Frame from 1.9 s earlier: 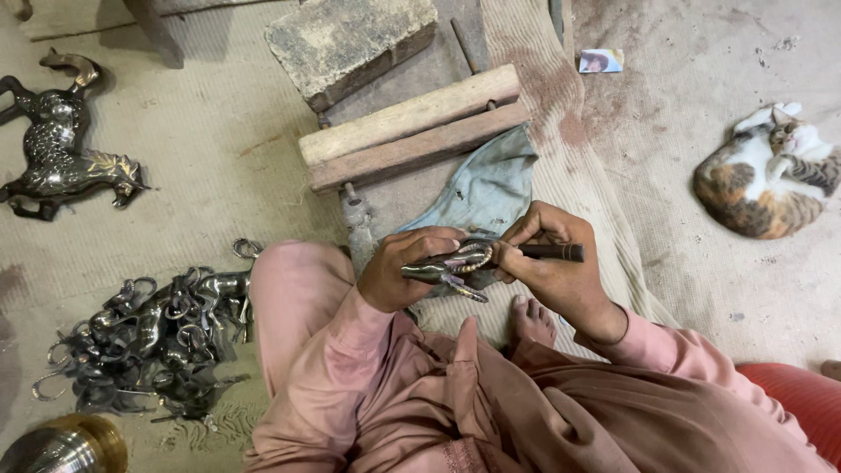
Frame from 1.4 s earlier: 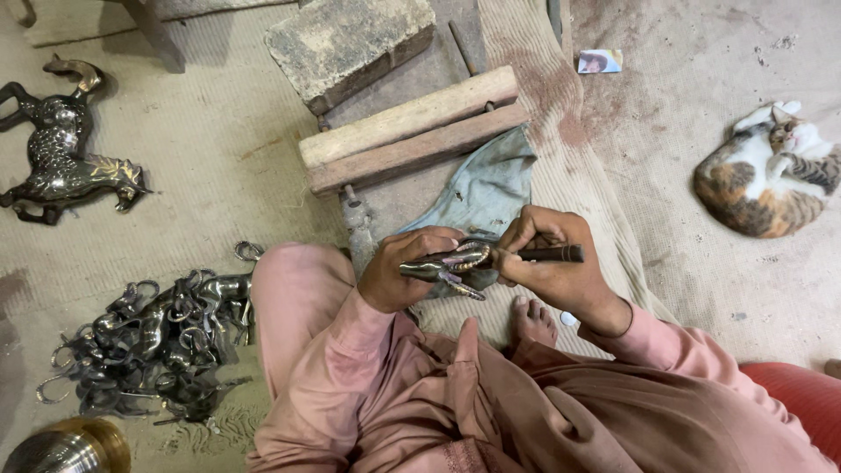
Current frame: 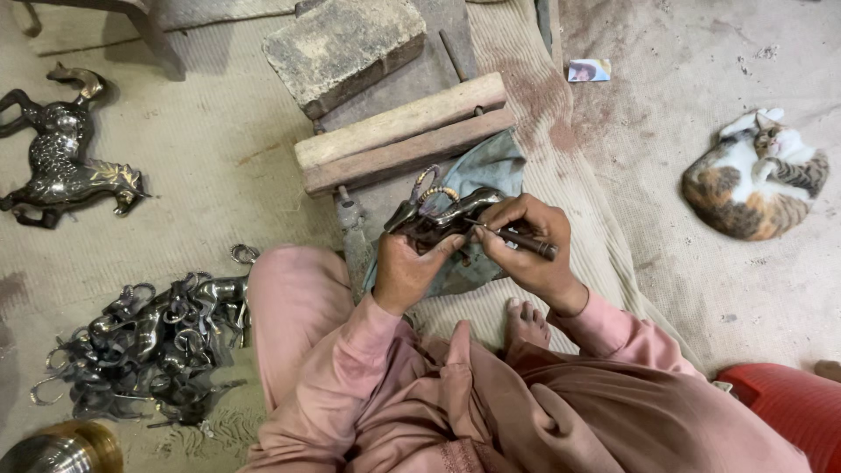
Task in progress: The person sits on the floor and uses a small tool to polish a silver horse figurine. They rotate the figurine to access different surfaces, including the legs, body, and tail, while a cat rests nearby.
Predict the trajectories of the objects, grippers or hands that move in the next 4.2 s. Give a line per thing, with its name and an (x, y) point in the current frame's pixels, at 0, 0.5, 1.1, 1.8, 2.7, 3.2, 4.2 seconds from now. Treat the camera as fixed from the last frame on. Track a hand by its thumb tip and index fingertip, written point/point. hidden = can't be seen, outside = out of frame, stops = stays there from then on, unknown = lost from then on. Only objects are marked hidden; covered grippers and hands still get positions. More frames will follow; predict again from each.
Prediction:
metal horned animal figurine: (449, 219) (450, 222) (449, 222) (442, 218) (442, 217) (443, 217) (469, 230)
small dark-handled hand tool: (515, 238) (515, 231) (513, 237) (498, 233) (496, 243) (493, 234) (539, 224)
left hand: (462, 238)/(457, 225) (465, 243)/(460, 219) (462, 242)/(458, 220) (456, 241)/(437, 210) (458, 245)/(435, 216) (459, 244)/(439, 215) (476, 237)/(472, 168)
right hand: (484, 234)/(493, 228) (482, 221)/(493, 221) (482, 228)/(494, 227) (467, 221)/(479, 220) (465, 229)/(482, 231) (465, 223)/(478, 225) (513, 217)/(522, 217)

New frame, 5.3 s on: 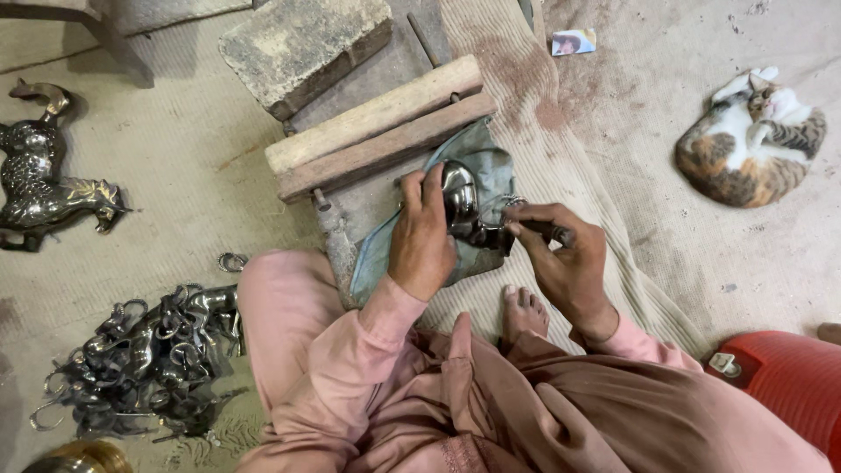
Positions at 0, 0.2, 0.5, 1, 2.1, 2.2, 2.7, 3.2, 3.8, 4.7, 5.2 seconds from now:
metal horned animal figurine: (463, 210) (459, 212) (456, 216) (469, 208) (461, 218) (461, 218) (455, 208) (455, 227) (453, 226) (467, 208) (475, 211)
small dark-handled hand tool: (541, 227) (529, 229) (553, 245) (582, 150) (508, 209) (508, 195) (509, 209) (507, 204) (501, 208) (543, 181) (511, 196)
left hand: (438, 233)/(436, 166) (442, 239)/(428, 170) (436, 238)/(424, 177) (481, 262)/(408, 215) (453, 245)/(434, 175) (453, 248)/(435, 179) (456, 248)/(437, 173) (448, 264)/(433, 204) (455, 264)/(437, 202) (465, 247)/(435, 183) (482, 246)/(452, 181)
right hand: (512, 228)/(516, 216) (511, 233)/(510, 220) (530, 235)/(539, 226) (567, 142)/(572, 132) (488, 216)/(491, 202) (487, 202)/(493, 191) (480, 198)/(494, 194) (467, 195)/(487, 195) (464, 204)/(480, 205) (511, 182)/(510, 166) (482, 197)/(492, 182)

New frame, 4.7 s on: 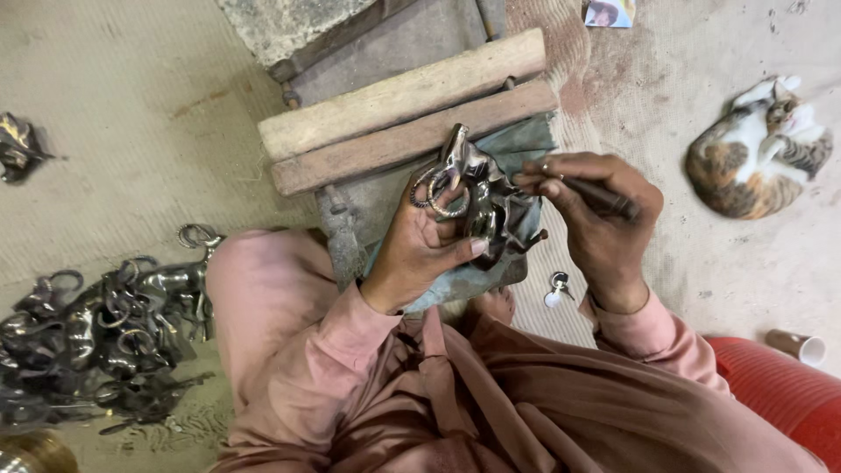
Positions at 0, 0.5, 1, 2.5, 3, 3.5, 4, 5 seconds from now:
small dark-handled hand tool: (587, 191) (550, 203) (559, 206) (557, 208) (554, 196) (542, 195) (544, 191) (548, 210)
left hand: (478, 244)/(450, 164) (498, 248)/(470, 165) (501, 250)/(470, 168) (499, 243)/(471, 161) (486, 245)/(457, 164) (479, 254)/(452, 177) (480, 249)/(451, 169) (478, 245)/(449, 165)
right hand: (548, 185)/(552, 167) (512, 198)/(531, 185) (515, 199)/(537, 185) (519, 204)/(531, 188) (517, 191)/(532, 178) (509, 198)/(525, 182) (513, 193)/(520, 177) (513, 211)/(521, 197)

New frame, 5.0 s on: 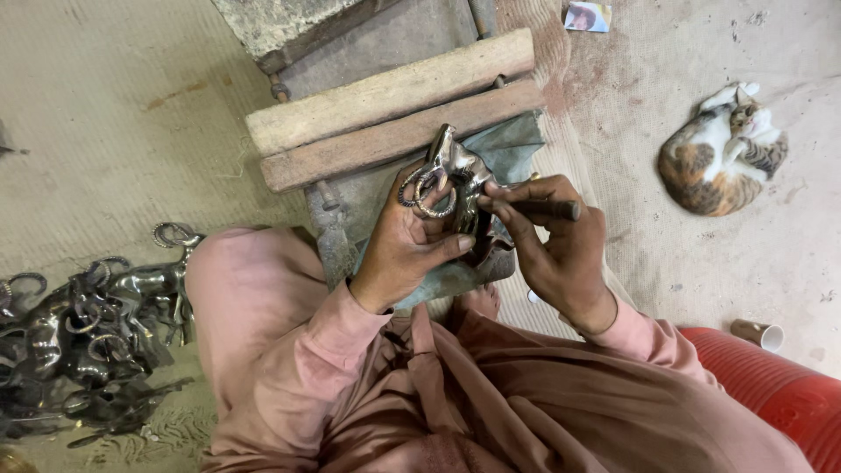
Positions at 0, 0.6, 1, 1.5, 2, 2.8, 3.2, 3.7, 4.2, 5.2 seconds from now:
small dark-handled hand tool: (535, 208) (538, 230) (537, 226) (526, 242) (572, 231) (548, 191) (534, 177) (535, 193) (535, 213) (535, 200)
left hand: (466, 242)/(436, 163) (467, 242)/(439, 165) (469, 242)/(443, 166) (467, 243)/(440, 163) (454, 233)/(424, 150) (465, 220)/(412, 145) stops
right hand: (501, 208)/(509, 195) (495, 209)/(514, 214) (495, 207)/(511, 214) (491, 225)/(510, 231) (528, 209)/(544, 212) (516, 196)/(517, 178) (506, 181)/(509, 167) (509, 195)/(511, 182) (511, 215)/(513, 200) (502, 199)/(508, 184)

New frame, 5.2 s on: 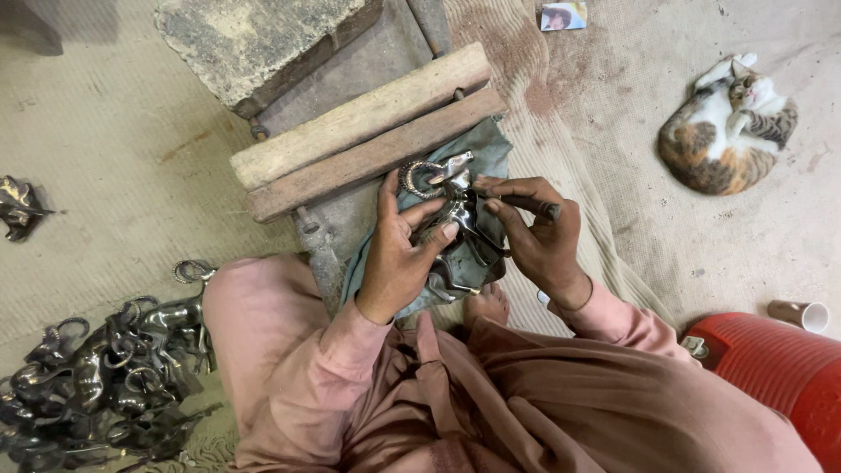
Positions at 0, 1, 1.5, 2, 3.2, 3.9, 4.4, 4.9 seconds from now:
metal horned animal figurine: (459, 217) (456, 218) (457, 217) (458, 215) (434, 214) stops
small dark-handled hand tool: (520, 201) (521, 211) (520, 206) (523, 222) (517, 164) (503, 212) (499, 196) (502, 201)
left hand: (454, 226)/(402, 165) (453, 227)/(406, 167) (454, 224)/(402, 167) (456, 225)/(404, 166) (407, 214)/(410, 209) (403, 207)/(402, 211) (399, 205)/(399, 215) (393, 207)/(396, 215)
right hand: (489, 203)/(492, 189) (490, 211)/(494, 198) (491, 209)/(496, 198) (497, 225)/(499, 212) (484, 170)/(487, 156) (474, 207)/(486, 195) (468, 207)/(463, 202) (476, 222)/(467, 215)

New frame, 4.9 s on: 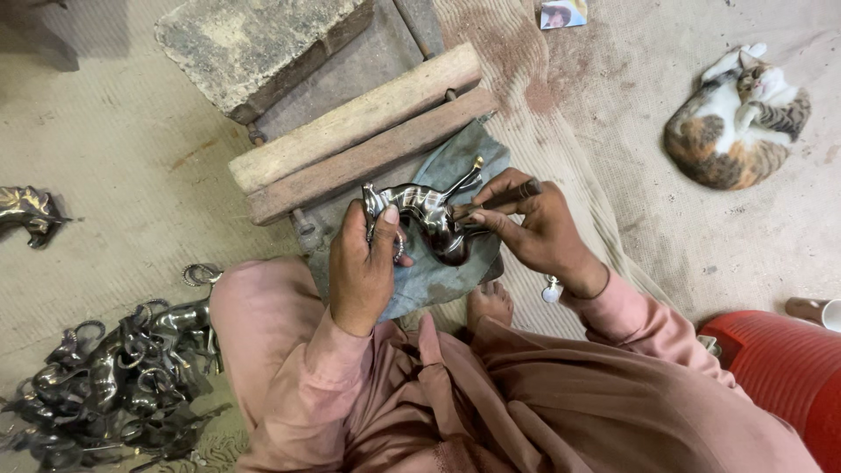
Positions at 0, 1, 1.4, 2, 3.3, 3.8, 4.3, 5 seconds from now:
small dark-handled hand tool: (501, 200) (499, 211) (499, 212) (504, 217) (501, 207) (500, 193) (508, 210) (511, 232)
right hand: (475, 221)/(466, 214) (484, 239)/(475, 224) (486, 241)/(474, 228) (496, 237)/(494, 228) (467, 213)/(476, 206) (467, 215)/(473, 207) (482, 228)/(485, 218) (487, 244)/(486, 235)

